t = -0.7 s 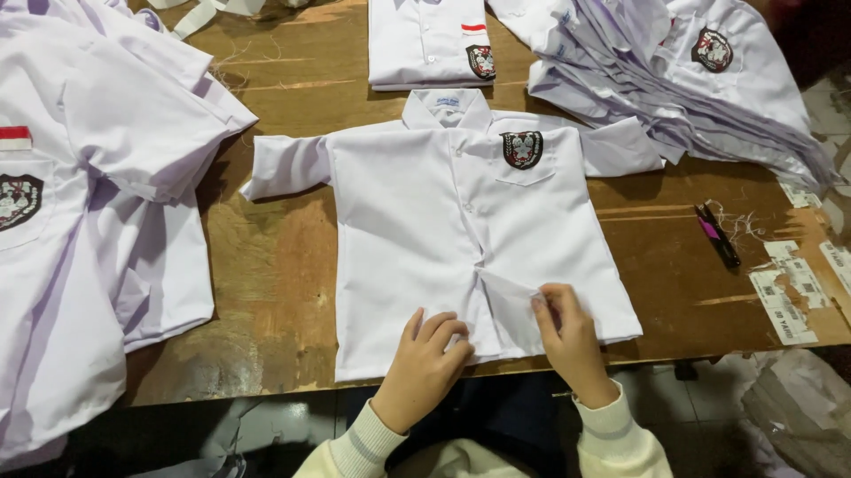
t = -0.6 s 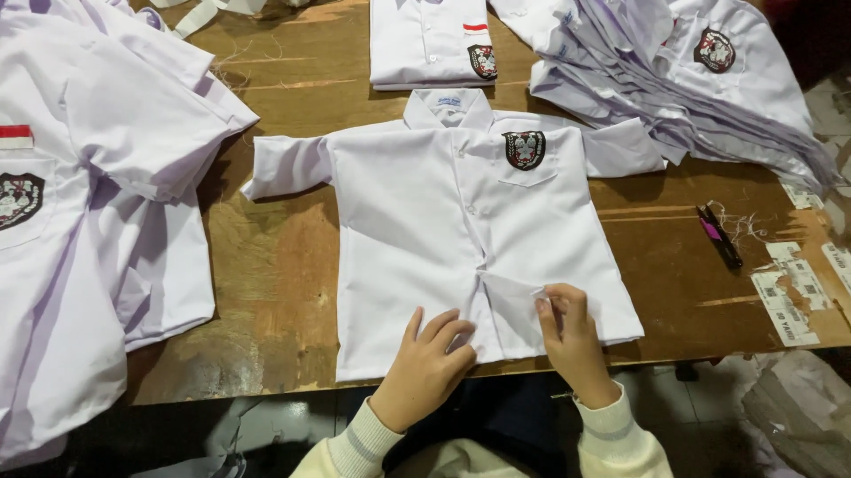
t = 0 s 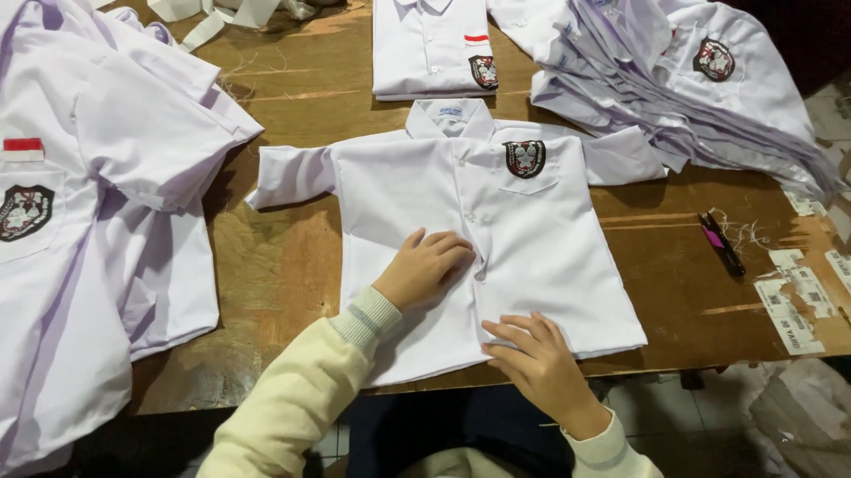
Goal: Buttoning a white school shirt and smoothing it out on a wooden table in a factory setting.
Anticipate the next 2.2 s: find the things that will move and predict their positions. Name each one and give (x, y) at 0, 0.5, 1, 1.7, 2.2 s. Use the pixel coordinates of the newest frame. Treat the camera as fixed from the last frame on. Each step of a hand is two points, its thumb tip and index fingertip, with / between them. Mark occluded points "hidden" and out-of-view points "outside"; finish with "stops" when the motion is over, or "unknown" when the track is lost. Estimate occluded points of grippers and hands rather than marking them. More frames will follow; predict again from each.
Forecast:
left hand: (464, 265)/(469, 262) (455, 263)/(466, 242) (464, 264)/(475, 258) (485, 275)/(467, 267) (472, 271)/(469, 274)
right hand: (490, 358)/(486, 350) (491, 371)/(486, 357) (492, 347)/(490, 348) (486, 347)/(486, 344) (483, 328)/(485, 329)

